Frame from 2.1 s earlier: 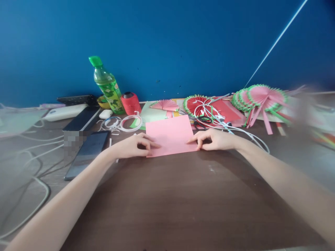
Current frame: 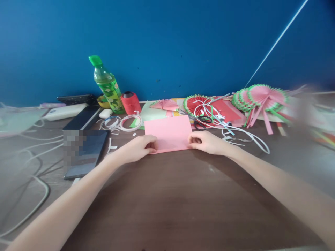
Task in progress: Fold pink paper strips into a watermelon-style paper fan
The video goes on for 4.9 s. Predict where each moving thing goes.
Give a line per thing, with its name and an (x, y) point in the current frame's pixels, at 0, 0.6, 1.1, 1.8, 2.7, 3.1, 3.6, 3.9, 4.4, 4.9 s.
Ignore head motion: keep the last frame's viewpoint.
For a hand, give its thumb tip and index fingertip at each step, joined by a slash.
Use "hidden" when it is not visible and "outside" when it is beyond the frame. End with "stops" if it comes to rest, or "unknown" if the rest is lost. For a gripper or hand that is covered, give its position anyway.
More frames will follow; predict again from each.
left hand: (154, 150)/(152, 151) (152, 150)/(152, 155) (152, 149)/(154, 153) (156, 148)/(153, 151) (152, 149)/(171, 151) (152, 150)/(159, 155) (149, 152)/(152, 152) (155, 152)/(152, 150) (152, 146)/(151, 149) (152, 147)/(150, 149)
right hand: (188, 146)/(193, 147) (189, 147)/(187, 151) (188, 146)/(188, 149) (190, 145)/(189, 147) (195, 146)/(173, 150) (192, 145)/(183, 151) (195, 146)/(193, 148) (190, 149)/(192, 148) (189, 142)/(191, 145) (188, 142)/(190, 143)

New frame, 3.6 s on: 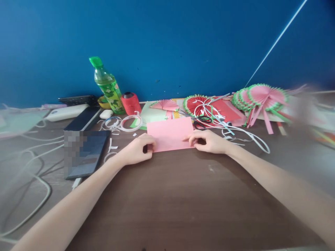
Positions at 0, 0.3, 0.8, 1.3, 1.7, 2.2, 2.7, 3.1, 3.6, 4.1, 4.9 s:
left hand: (149, 152)/(152, 152) (155, 152)/(153, 150) (152, 147)/(152, 149) (152, 147)/(150, 149) (152, 147)/(152, 148) (151, 145)/(151, 147) (152, 143)/(152, 145) (155, 144)/(154, 146) (155, 145)/(153, 146) (153, 142)/(153, 144) (152, 143)/(155, 146)
right hand: (195, 146)/(193, 148) (190, 149)/(192, 148) (188, 142)/(191, 145) (188, 142)/(190, 143) (191, 143)/(192, 145) (191, 140)/(193, 143) (191, 140)/(194, 141) (190, 141)/(193, 142) (191, 140)/(194, 143) (190, 137)/(193, 140) (189, 139)/(187, 140)

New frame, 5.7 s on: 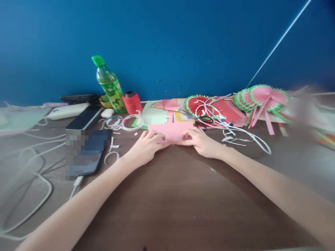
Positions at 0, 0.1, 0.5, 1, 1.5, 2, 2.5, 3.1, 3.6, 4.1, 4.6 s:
left hand: (153, 144)/(172, 143) (154, 144)/(172, 143) (150, 145)/(162, 147) (151, 146)/(152, 147) (154, 140)/(152, 145) (155, 142)/(154, 144) (156, 141)/(154, 144) (157, 144)/(155, 145) (155, 142)/(156, 145) (155, 143)/(173, 144) (153, 145)/(159, 148)
right hand: (193, 142)/(173, 144) (193, 141)/(175, 144) (197, 140)/(187, 144) (196, 143)/(195, 144) (193, 139)/(196, 143) (192, 140)/(194, 142) (192, 139)/(195, 143) (190, 142)/(194, 142) (192, 139)/(189, 138) (194, 141)/(175, 145) (194, 141)/(187, 144)

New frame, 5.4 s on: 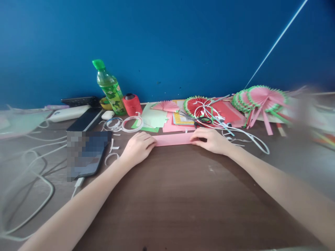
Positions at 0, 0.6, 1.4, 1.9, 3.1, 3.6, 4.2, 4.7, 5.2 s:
white tape roll: (132, 124) (132, 124) (132, 124) (132, 124) (132, 124) (132, 124) (132, 124) (132, 122) (144, 114)
left hand: (155, 143)/(154, 145) (153, 141)/(155, 144) (157, 140)/(156, 144) (155, 140)/(156, 143) (167, 153)/(171, 141) (166, 151)/(167, 142) (156, 141)/(159, 142) (136, 129)/(137, 128) (146, 119)/(148, 109)
right hand: (193, 142)/(191, 143) (193, 139)/(193, 141) (191, 138)/(192, 141) (190, 138)/(191, 139) (183, 145)/(178, 143) (191, 141)/(193, 147) (189, 139)/(190, 143) (188, 139)/(187, 141) (187, 139)/(186, 140)

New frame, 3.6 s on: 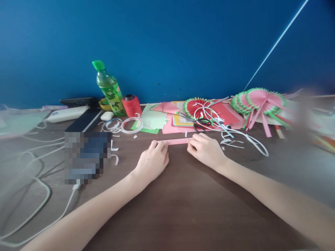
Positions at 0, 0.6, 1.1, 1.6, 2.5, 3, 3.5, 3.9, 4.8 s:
pink paper sheet: (174, 142) (173, 141) (171, 142) (171, 141) (156, 145) stops
white tape roll: (132, 125) (132, 125) (132, 123) (144, 116) (179, 129) (174, 132) (174, 133) (173, 132) (177, 135)
left hand: (166, 153)/(167, 143) (156, 143)/(159, 144) (135, 130)/(137, 129) (146, 121)/(148, 111) (181, 141)/(183, 130) (180, 143)/(182, 132) (180, 144)/(182, 132) (180, 144)/(182, 133) (181, 149)/(186, 144)
right hand: (191, 143)/(193, 149) (189, 141)/(190, 144) (187, 141)/(187, 143) (187, 141)/(186, 142) (189, 145)/(185, 128) (187, 149)/(180, 143) (187, 149)/(180, 140) (187, 149)/(180, 138) (188, 143)/(188, 144)

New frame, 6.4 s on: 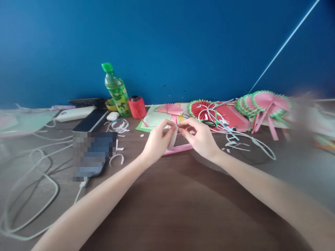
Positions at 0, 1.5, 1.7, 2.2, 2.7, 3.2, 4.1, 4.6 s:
white tape roll: (172, 137) (175, 147) (176, 146) (178, 143) (174, 132) (172, 145) (176, 137) (173, 134)
left hand: (176, 127)/(175, 130) (177, 131)/(177, 136) (177, 129)/(176, 134) (185, 134)/(179, 129) (182, 139)/(177, 119) (176, 133)/(171, 121) (177, 129)/(173, 121) (172, 123)/(173, 123)
right hand: (180, 129)/(179, 129) (183, 134)/(181, 140) (183, 132)/(181, 137) (180, 129)/(182, 130) (180, 130)/(181, 130) (176, 133)/(179, 133) (180, 132)/(182, 136) (179, 133)/(180, 136)

